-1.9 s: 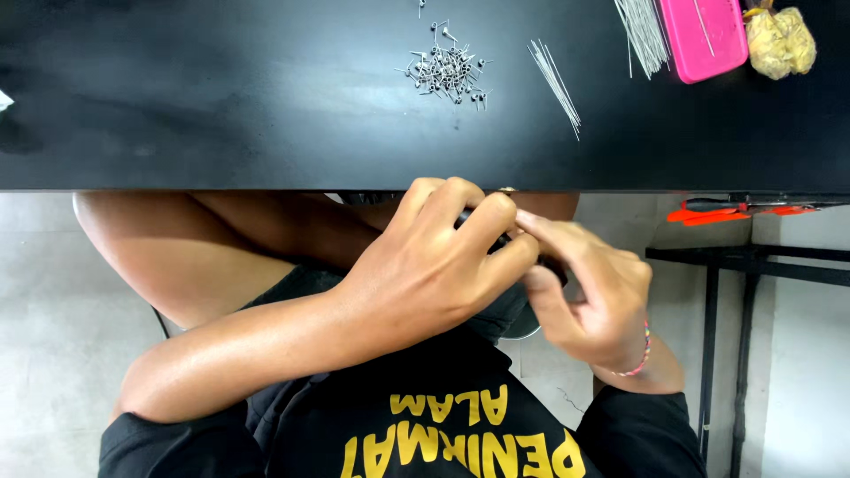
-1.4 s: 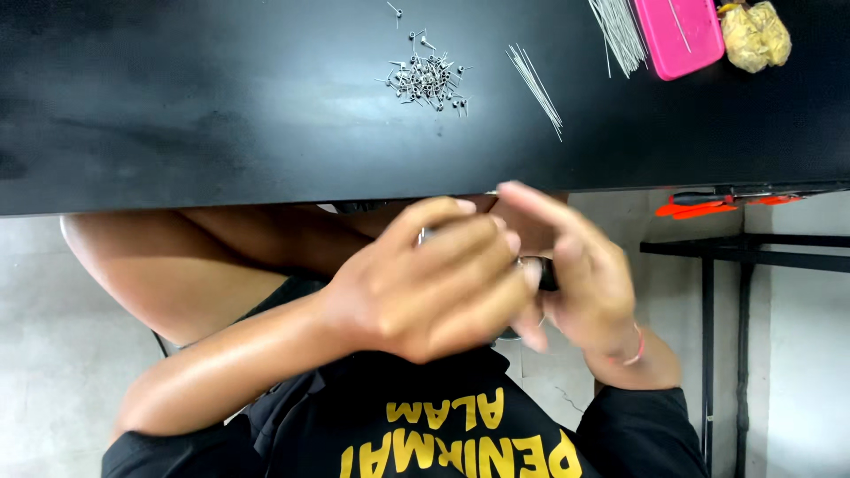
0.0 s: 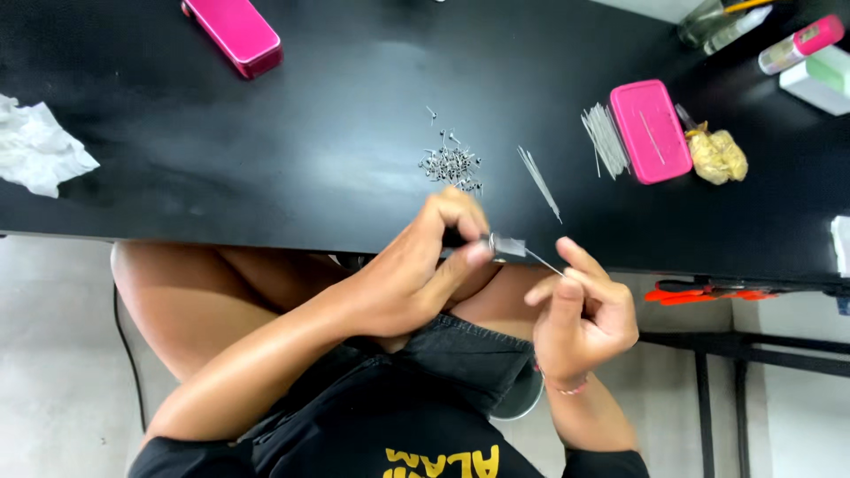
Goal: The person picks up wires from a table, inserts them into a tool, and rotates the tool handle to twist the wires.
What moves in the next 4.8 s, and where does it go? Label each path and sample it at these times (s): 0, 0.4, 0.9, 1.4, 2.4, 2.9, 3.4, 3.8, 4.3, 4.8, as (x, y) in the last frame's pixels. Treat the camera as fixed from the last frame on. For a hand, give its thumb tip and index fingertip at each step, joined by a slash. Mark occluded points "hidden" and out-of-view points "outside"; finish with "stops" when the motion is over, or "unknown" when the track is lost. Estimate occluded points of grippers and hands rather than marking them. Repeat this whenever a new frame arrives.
black coiling tool with metal rod: (475, 243) (498, 323) (494, 309) (505, 278) (483, 276) (491, 282) (487, 283) stops
black twisting handle cap: hidden hidden hidden (556, 282) (531, 300) (534, 304) (528, 313) (535, 319) (525, 310) (533, 329)
thin silver wire: (545, 262) (539, 332) (529, 329) (540, 245) (527, 337) (540, 274) (514, 315) (493, 349) hidden hidden
left hand: (480, 249)/(481, 229) (491, 304)/(485, 302) (501, 320)/(509, 303) (504, 285)/(533, 269) (509, 284)/(515, 276) (513, 284)/(515, 277) (496, 279)/(485, 302) (501, 278)/(508, 293) (502, 288)/(501, 293) (510, 287)/(504, 300)
right hand: (556, 270)/(543, 290) (572, 333)/(564, 328) (550, 348)/(544, 340) (563, 285)/(557, 260) (531, 259)/(536, 329) (522, 304)/(535, 296) (554, 288)/(558, 249) (555, 298)/(528, 270) (515, 320)/(527, 295) (554, 301)/(535, 272)

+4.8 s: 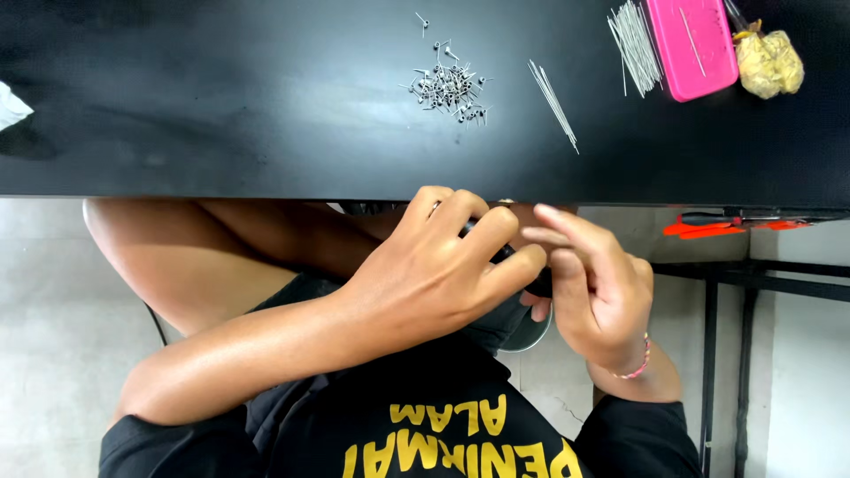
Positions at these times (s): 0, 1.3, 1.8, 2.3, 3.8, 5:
black coiling tool with metal rod: (483, 239) (477, 234) (485, 237) (477, 234) (438, 102) (508, 292)
black twisting handle cap: (542, 281) (543, 272) (536, 265) (532, 273) (586, 138) hidden
thin silver wire: hidden hidden hidden hidden (555, 93) (544, 300)
left hand: (515, 236)/(508, 252) (496, 233)/(500, 244) (488, 229)/(506, 237) (505, 229)/(526, 231) (458, 124)/(419, 94) (495, 273)/(490, 266)
right hand: (568, 250)/(545, 215) (526, 280)/(521, 230) (521, 277)/(536, 240) (561, 249)/(537, 211) (580, 110)/(582, 120) (578, 314)/(571, 299)

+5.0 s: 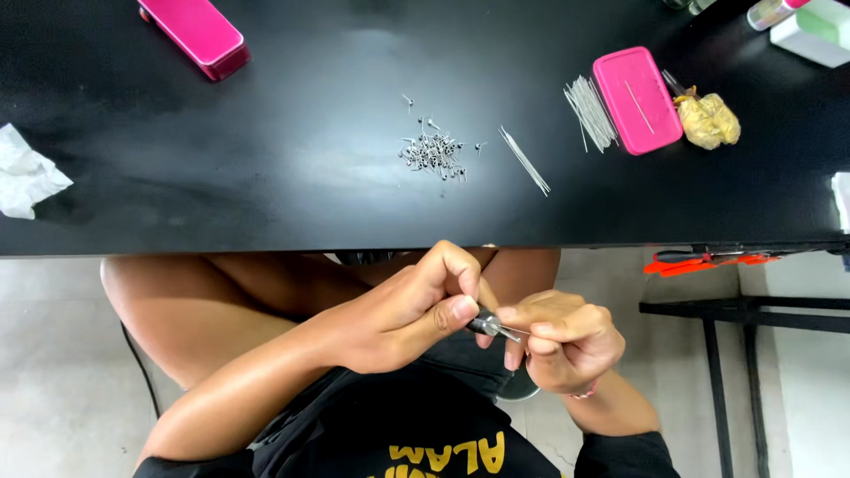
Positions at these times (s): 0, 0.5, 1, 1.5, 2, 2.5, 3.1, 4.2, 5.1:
black coiling tool with metal rod: (481, 321) (475, 313) (475, 280) (474, 286) (459, 270) (464, 271) (453, 273) (455, 281) (446, 274)
black twisting handle cap: hidden hidden (546, 284) (517, 290) (517, 287) (512, 292) (511, 310) stops
thin silver wire: (518, 331) (508, 328) (511, 246) (503, 250) (505, 324) (510, 264) hidden hidden hidden
left hand: (467, 305)/(466, 301) (475, 322)/(508, 316) (483, 291)/(505, 267) (486, 300)/(499, 277) (491, 277)/(491, 260) (485, 272)/(486, 269) (486, 274)/(490, 277) (490, 282)/(481, 291) (499, 292)/(468, 302)
right hand: (548, 342)/(540, 328) (535, 335)/(533, 330) (560, 285)/(557, 270) (516, 303)/(532, 282) (506, 242)/(513, 298) (506, 298)/(521, 288) (527, 272)/(502, 247) (536, 291)/(512, 266) (527, 293)/(527, 248)

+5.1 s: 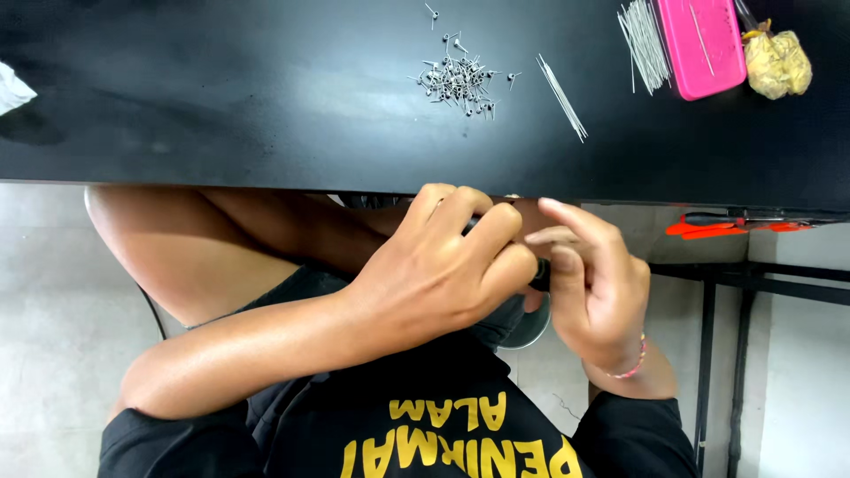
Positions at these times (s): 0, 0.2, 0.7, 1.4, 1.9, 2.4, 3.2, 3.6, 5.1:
black coiling tool with metal rod: (473, 226) (483, 236) (493, 239) (482, 231) (478, 245) (471, 188) (513, 100) (516, 219) (516, 235)
black twisting handle cap: (541, 275) (541, 281) (546, 267) (547, 270) (558, 274) (601, 155) (606, 211) hidden (595, 239)
thin silver wire: hidden hidden hidden hidden (540, 268) (487, 189) hidden hidden hidden
thin silver wire: hidden hidden hidden hidden hidden (561, 87) (539, 172) (554, 223) (571, 194)
left hand: (534, 250)/(497, 260) (541, 256)/(508, 255) (508, 234)/(519, 234) (498, 220)/(507, 240) (538, 297)/(523, 284) (489, 218)/(469, 186) (524, 148)/(522, 143) (510, 219)/(510, 202) (533, 258)/(556, 223)
right hand: (563, 252)/(565, 200) (564, 248)/(532, 225) (579, 299)/(532, 216) (538, 265)/(527, 223) (589, 228)/(503, 213) (588, 135)/(568, 132) (544, 178)/(551, 190) (604, 232)/(594, 240) (604, 248)/(586, 223)

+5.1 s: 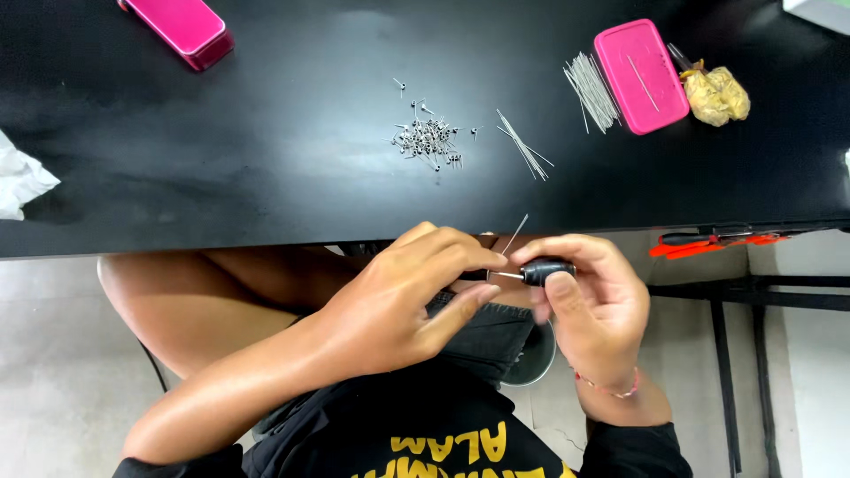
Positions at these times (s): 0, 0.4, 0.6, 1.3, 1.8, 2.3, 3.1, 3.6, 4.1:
black coiling tool with metal rod: (473, 275) (472, 277) (476, 278) (471, 263) (457, 262) (453, 271) (432, 258) (454, 273) hidden
black twisting handle cap: (547, 272) (544, 281) (521, 281) (514, 278) (503, 280) (512, 306) (502, 294) (511, 305) (501, 289)
thin silver wire: (514, 236) (507, 237) (502, 234) (494, 307) (510, 256) hidden hidden hidden hidden
left hand: (489, 294)/(506, 262) (484, 290)/(501, 267) (491, 296)/(500, 269) (503, 272)/(478, 263) (468, 264)/(477, 266) (481, 260)/(474, 278) (454, 262)/(454, 289) (472, 265)/(494, 268) (467, 268)/(468, 268)
right hand: (554, 280)/(540, 259) (539, 279)/(533, 272) (511, 292)/(542, 265) (556, 299)/(487, 254) (494, 297)/(505, 289) (527, 270)/(497, 261) (521, 289)/(535, 236) (521, 293)/(495, 240) (492, 300)/(520, 261)

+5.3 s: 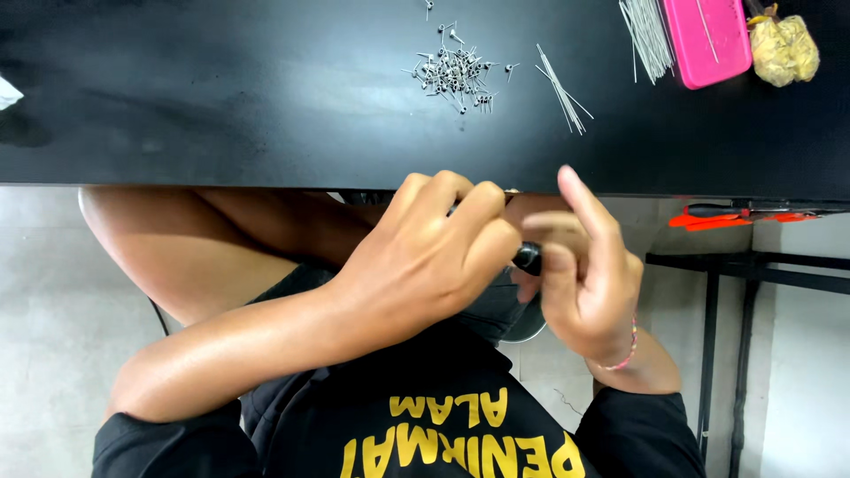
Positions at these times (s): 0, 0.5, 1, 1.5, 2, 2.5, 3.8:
black coiling tool with metal rod: (454, 210) (463, 213) (471, 217) (487, 173) (505, 124) (516, 277) (512, 236)
black twisting handle cap: (530, 258) (546, 262) (632, 190) (599, 120) (587, 221) hidden (591, 242)
thin silver wire: hidden hidden hidden (563, 74) (534, 185) (552, 275) (565, 193)
left hand: (496, 224)/(479, 246) (530, 233)/(541, 213) (481, 228)/(500, 162) (478, 93)/(418, 27) (514, 165)/(510, 168) (501, 252)/(492, 243) (534, 254)/(549, 227)
right hand: (547, 250)/(568, 184) (557, 242)/(539, 175) (576, 216)/(627, 170) (586, 96)/(586, 105) (547, 194)/(548, 200) (601, 276)/(585, 276) (588, 244)/(601, 221)

